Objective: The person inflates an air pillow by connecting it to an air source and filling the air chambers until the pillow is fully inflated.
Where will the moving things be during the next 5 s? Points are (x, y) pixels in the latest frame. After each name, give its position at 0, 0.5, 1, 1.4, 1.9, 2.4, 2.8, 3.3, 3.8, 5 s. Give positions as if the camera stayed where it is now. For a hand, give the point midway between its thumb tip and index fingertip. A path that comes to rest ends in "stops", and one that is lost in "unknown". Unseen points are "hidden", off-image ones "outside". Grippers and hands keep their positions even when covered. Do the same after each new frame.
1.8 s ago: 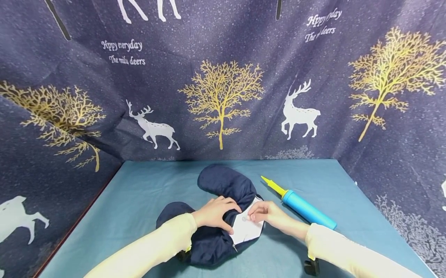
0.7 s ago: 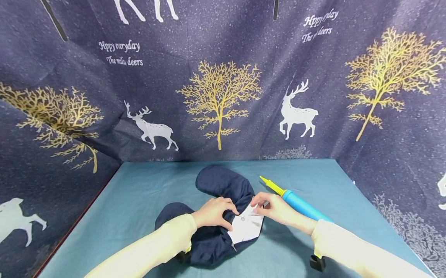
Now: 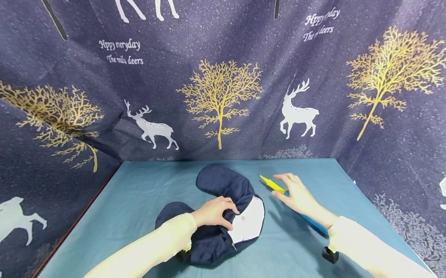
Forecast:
blue hand pump with yellow nozzle: (300, 205) (299, 206) (299, 206) (297, 205) (294, 206) (295, 211) (297, 216) (298, 220) (298, 219) (292, 211)
right hand: (272, 185) (282, 190) (285, 197) (285, 197) (281, 201) (282, 209) (284, 217) (287, 223) (287, 223) (283, 218)

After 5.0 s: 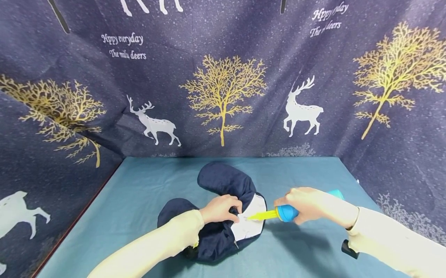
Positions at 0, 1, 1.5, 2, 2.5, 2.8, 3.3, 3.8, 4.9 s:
navy U-shaped air pillow: (223, 225) (222, 224) (222, 225) (214, 222) (203, 218) (200, 218) (191, 209) (188, 206) (187, 206)
blue hand pump with yellow nozzle: (295, 210) (288, 202) (287, 201) (283, 204) (266, 201) (267, 204) (259, 207) (252, 208) (254, 216)
left hand: (238, 220) (239, 220) (239, 221) (230, 219) (216, 214) (217, 213) (226, 213) (228, 212) (231, 217)
right hand: (286, 216) (276, 210) (276, 208) (272, 208) (257, 204) (258, 207) (252, 211) (245, 212) (245, 219)

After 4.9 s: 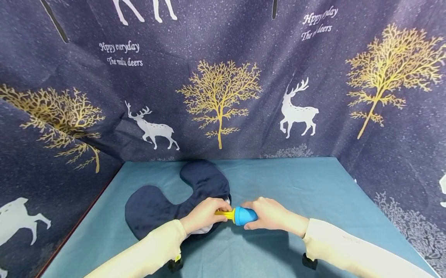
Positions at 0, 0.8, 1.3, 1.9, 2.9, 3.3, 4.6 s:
blue hand pump with yellow nozzle: (251, 217) (273, 217) (293, 214) (289, 213) (253, 213) (251, 213) (293, 209)
right hand: (242, 220) (270, 221) (292, 216) (286, 215) (250, 215) (249, 216) (298, 211)

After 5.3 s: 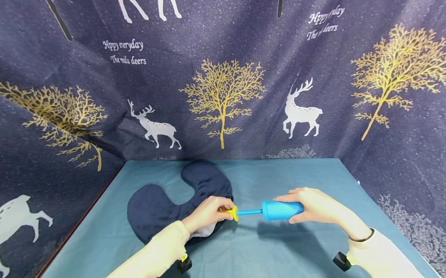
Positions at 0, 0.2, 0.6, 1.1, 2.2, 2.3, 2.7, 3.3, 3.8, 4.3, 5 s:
blue hand pump with yellow nozzle: (279, 210) (270, 211) (258, 212) (255, 212) (298, 210) (300, 210) (293, 212) (270, 214) (253, 216) (262, 217) (291, 213)
right hand: (281, 212) (272, 213) (259, 215) (258, 215) (304, 212) (307, 212) (299, 214) (271, 217) (254, 219) (264, 219) (296, 216)

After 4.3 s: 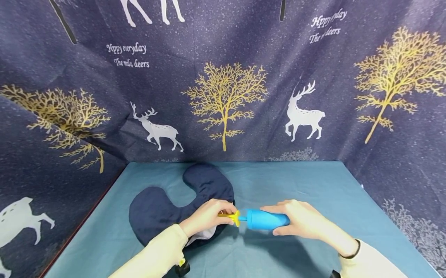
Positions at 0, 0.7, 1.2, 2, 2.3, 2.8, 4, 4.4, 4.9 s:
blue hand pump with yellow nozzle: (264, 220) (294, 217) (298, 217) (272, 217) (264, 217) (256, 218) (303, 212) (294, 212) (278, 212)
right hand: (266, 223) (299, 219) (303, 218) (275, 219) (265, 219) (259, 221) (309, 214) (299, 213) (281, 214)

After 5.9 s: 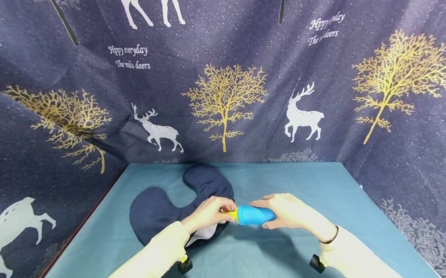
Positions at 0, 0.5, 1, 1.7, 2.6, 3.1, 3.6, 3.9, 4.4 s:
blue hand pump with yellow nozzle: (255, 215) (276, 212) (299, 210) (290, 210) (261, 212) (254, 213) (266, 212) (278, 211) (295, 209)
right hand: (257, 217) (278, 214) (304, 212) (293, 211) (263, 213) (256, 215) (268, 214) (281, 213) (300, 210)

